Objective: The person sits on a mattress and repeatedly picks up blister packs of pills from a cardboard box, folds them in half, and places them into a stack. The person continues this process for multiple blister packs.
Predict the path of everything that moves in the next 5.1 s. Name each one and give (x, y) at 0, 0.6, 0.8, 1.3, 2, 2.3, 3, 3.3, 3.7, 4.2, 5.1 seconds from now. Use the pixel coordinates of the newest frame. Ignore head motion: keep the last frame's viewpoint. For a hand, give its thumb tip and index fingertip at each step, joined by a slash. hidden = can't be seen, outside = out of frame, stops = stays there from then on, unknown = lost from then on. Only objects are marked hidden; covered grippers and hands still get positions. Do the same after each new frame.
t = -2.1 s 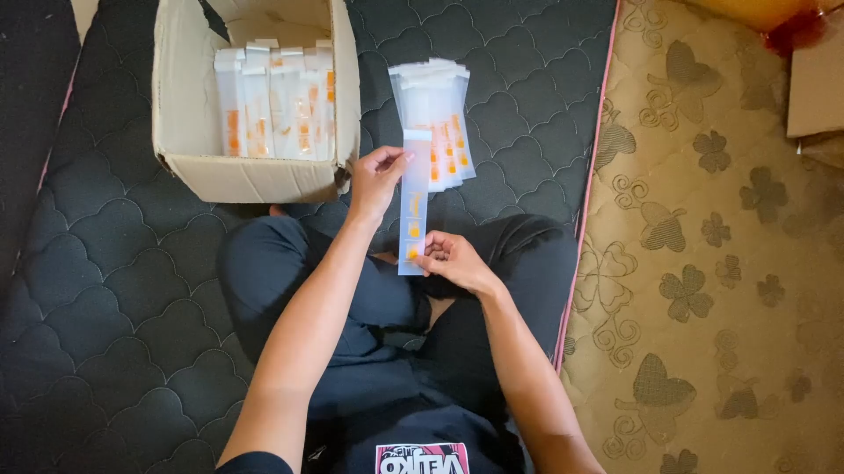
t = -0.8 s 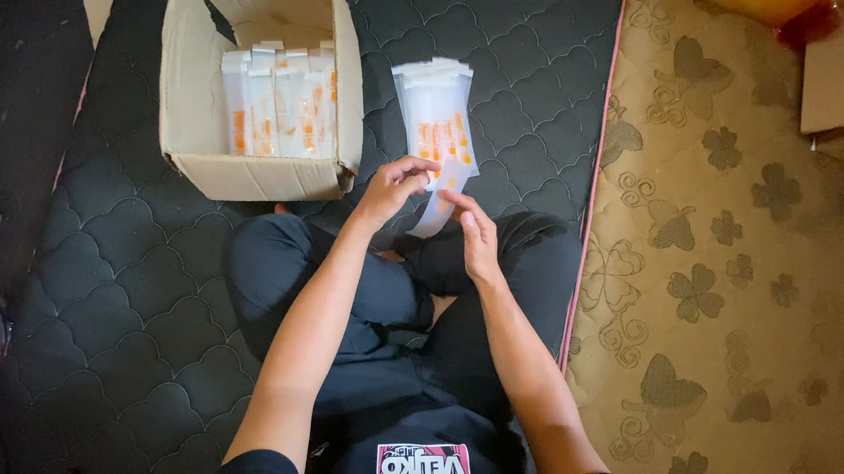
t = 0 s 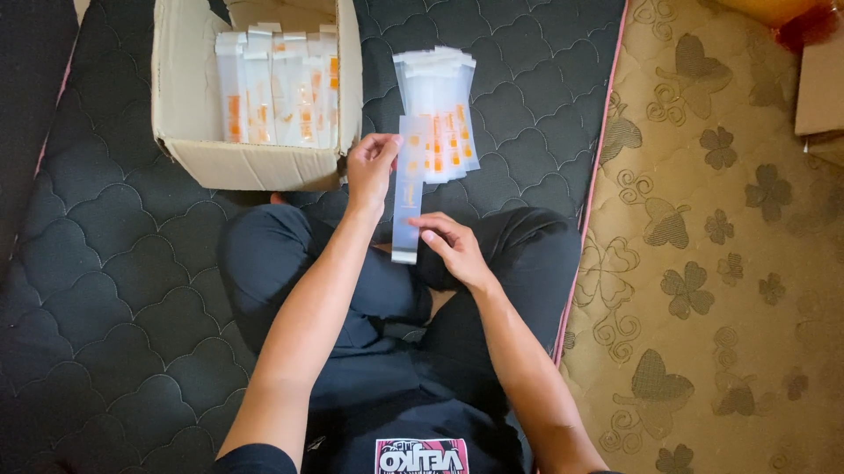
translucent plastic sleeve with orange print: (410, 190) (410, 195) (410, 194) (426, 181) (473, 177) (466, 202) (433, 193) (431, 193) (432, 192) (457, 210) (421, 192)
left hand: (399, 139)/(400, 139) (403, 140)/(403, 141) (403, 140)/(403, 141) (393, 148)/(384, 124) (415, 175)/(410, 173) (444, 205)/(439, 204) (369, 185)/(370, 183) (370, 185)/(372, 184) (369, 185)/(373, 184) (396, 214)/(398, 191) (411, 144)/(415, 147)
right hand: (423, 233)/(410, 221) (422, 244)/(415, 251) (421, 244)/(415, 250) (445, 222)/(458, 215) (521, 199)/(509, 191) (449, 205)/(452, 219) (470, 195)/(479, 202) (470, 195)/(479, 203) (470, 195)/(479, 203) (466, 203)/(473, 202) (413, 239)/(417, 226)

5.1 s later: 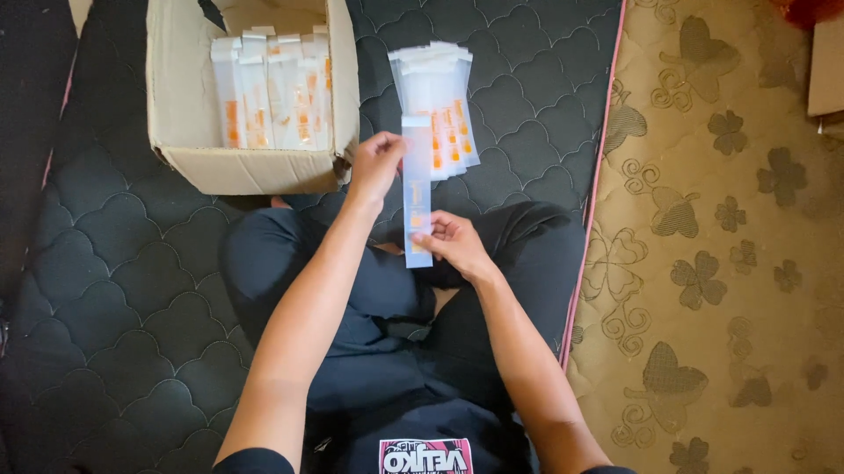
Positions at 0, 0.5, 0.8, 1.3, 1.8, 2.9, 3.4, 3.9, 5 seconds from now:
translucent plastic sleeve with orange print: (418, 191) (411, 189) (411, 190) (412, 190) (422, 168) (436, 200) (413, 190) (413, 192) (444, 213)
left hand: (406, 143)/(410, 146) (401, 143)/(402, 147) (400, 144)/(401, 144) (400, 143)/(402, 144) (394, 145)/(395, 143) (386, 205)/(391, 205) (360, 187)/(363, 189) (360, 196)/(363, 185) (442, 206)/(443, 205)
right hand: (412, 239)/(415, 226) (410, 254)/(412, 241) (410, 255)/(413, 243) (411, 255)/(412, 240) (449, 213)/(453, 206) (460, 199)/(466, 206) (475, 195)/(480, 199) (475, 193)/(479, 196) (438, 213)/(453, 198)

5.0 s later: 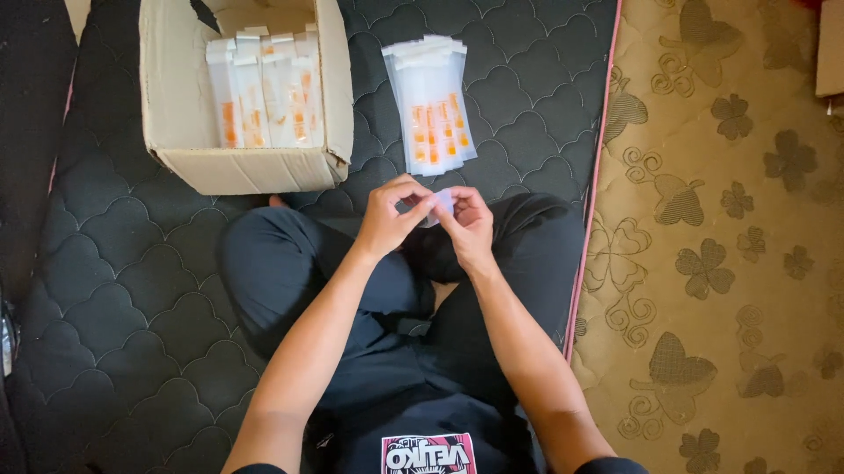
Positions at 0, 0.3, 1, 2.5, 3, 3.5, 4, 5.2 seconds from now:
translucent plastic sleeve with orange print: (439, 207) (436, 191) (411, 201) (419, 219) (441, 189) (429, 188) (402, 179) (413, 178)
left hand: (436, 200)/(436, 199) (426, 158)/(427, 163) (400, 131)/(399, 136) (405, 180)/(405, 182) (419, 181)/(436, 170) (432, 175)/(429, 174) (397, 137)/(396, 141) (409, 133)/(408, 138)
right hand: (433, 207)/(448, 192) (434, 204)/(439, 193) (413, 242)/(408, 239) (420, 236)/(419, 235) (483, 203)/(442, 190) (470, 200)/(431, 190) (429, 235)/(408, 233) (421, 245)/(417, 238)

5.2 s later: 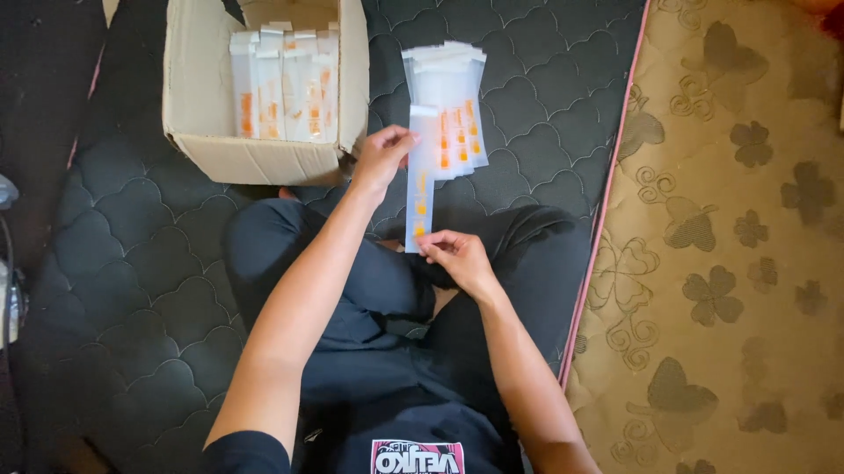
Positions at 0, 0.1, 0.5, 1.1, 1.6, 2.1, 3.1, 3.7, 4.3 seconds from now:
translucent plastic sleeve with orange print: (421, 179) (426, 169) (451, 103) (431, 114) (443, 105) hidden hidden hidden hidden
translucent plastic sleeve with orange print: hidden hidden hidden hidden hidden hidden (295, 79) (367, 95) (436, 206)
left hand: (420, 134)/(418, 140) (425, 122)/(423, 130) (448, 61)/(446, 66) (435, 80)/(426, 66) (461, 59)/(453, 54) (261, 75)/(264, 77) (255, 69)/(261, 68) (304, 87)/(307, 88) (409, 162)/(409, 160)
right hand: (424, 247)/(420, 239) (429, 239)/(426, 226) (461, 171)/(450, 154) (441, 156)/(445, 146) (455, 121)/(458, 121) (352, 103)/(353, 91) (276, 55)/(303, 11) (367, 102)/(366, 100) (415, 179)/(423, 178)

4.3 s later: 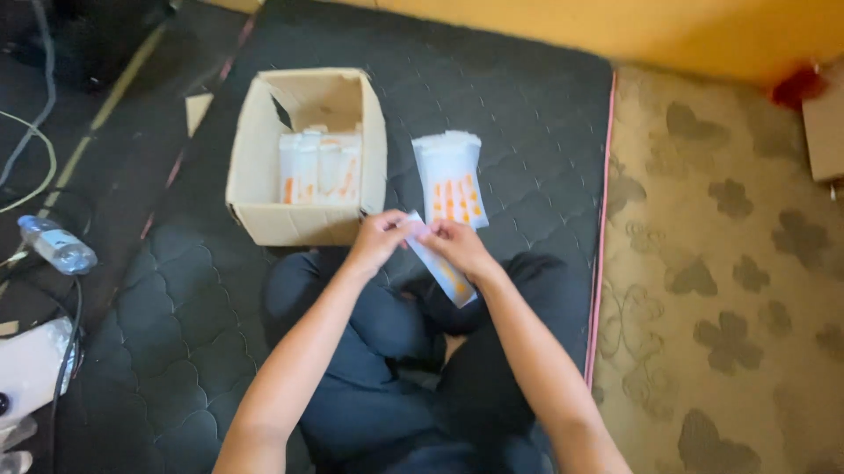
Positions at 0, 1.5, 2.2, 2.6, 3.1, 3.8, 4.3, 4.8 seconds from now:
translucent plastic sleeve with orange print: (439, 261) (443, 225) (439, 224) (442, 225) (463, 248) (434, 247) (431, 246) (426, 250)
left hand: (415, 224)/(414, 223) (387, 218)/(385, 217) (384, 216)/(383, 214) (389, 219)/(388, 217) (431, 277)/(432, 265) (420, 198)/(424, 198) (423, 195)/(426, 195) (417, 200)/(421, 198)
right hand: (420, 238)/(427, 238) (492, 225)/(492, 224) (490, 226)/(490, 222) (493, 225)/(495, 218) (485, 213)/(487, 211) (431, 254)/(435, 241) (431, 290)/(436, 289) (427, 293)/(431, 292)

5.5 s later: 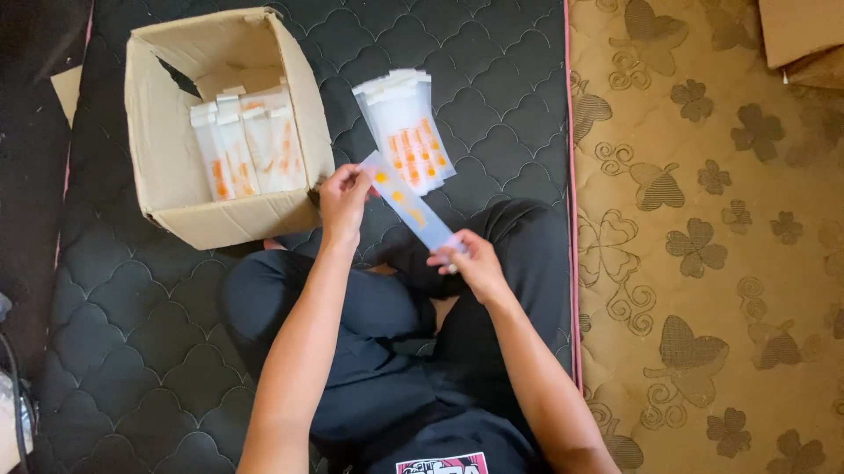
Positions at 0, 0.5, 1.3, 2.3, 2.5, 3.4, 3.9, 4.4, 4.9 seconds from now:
translucent plastic sleeve with orange print: (410, 207) (432, 213) (418, 204) (418, 203) (419, 203) (419, 225) (397, 203) (390, 210) (390, 209)
left hand: (372, 170)/(375, 170) (377, 216)/(376, 217) (354, 216)/(352, 216) (355, 211)/(353, 210) (355, 211)/(353, 210) (410, 221)/(407, 222) (377, 163)/(376, 166) (370, 166)/(373, 171) (370, 166)/(372, 172)
right hand: (440, 249)/(444, 247) (413, 218)/(418, 221) (458, 200)/(464, 200) (465, 198)/(467, 196) (464, 199)/(467, 197) (414, 220)/(419, 212) (407, 249)/(407, 239) (404, 274)/(403, 249) (405, 275)/(403, 250)

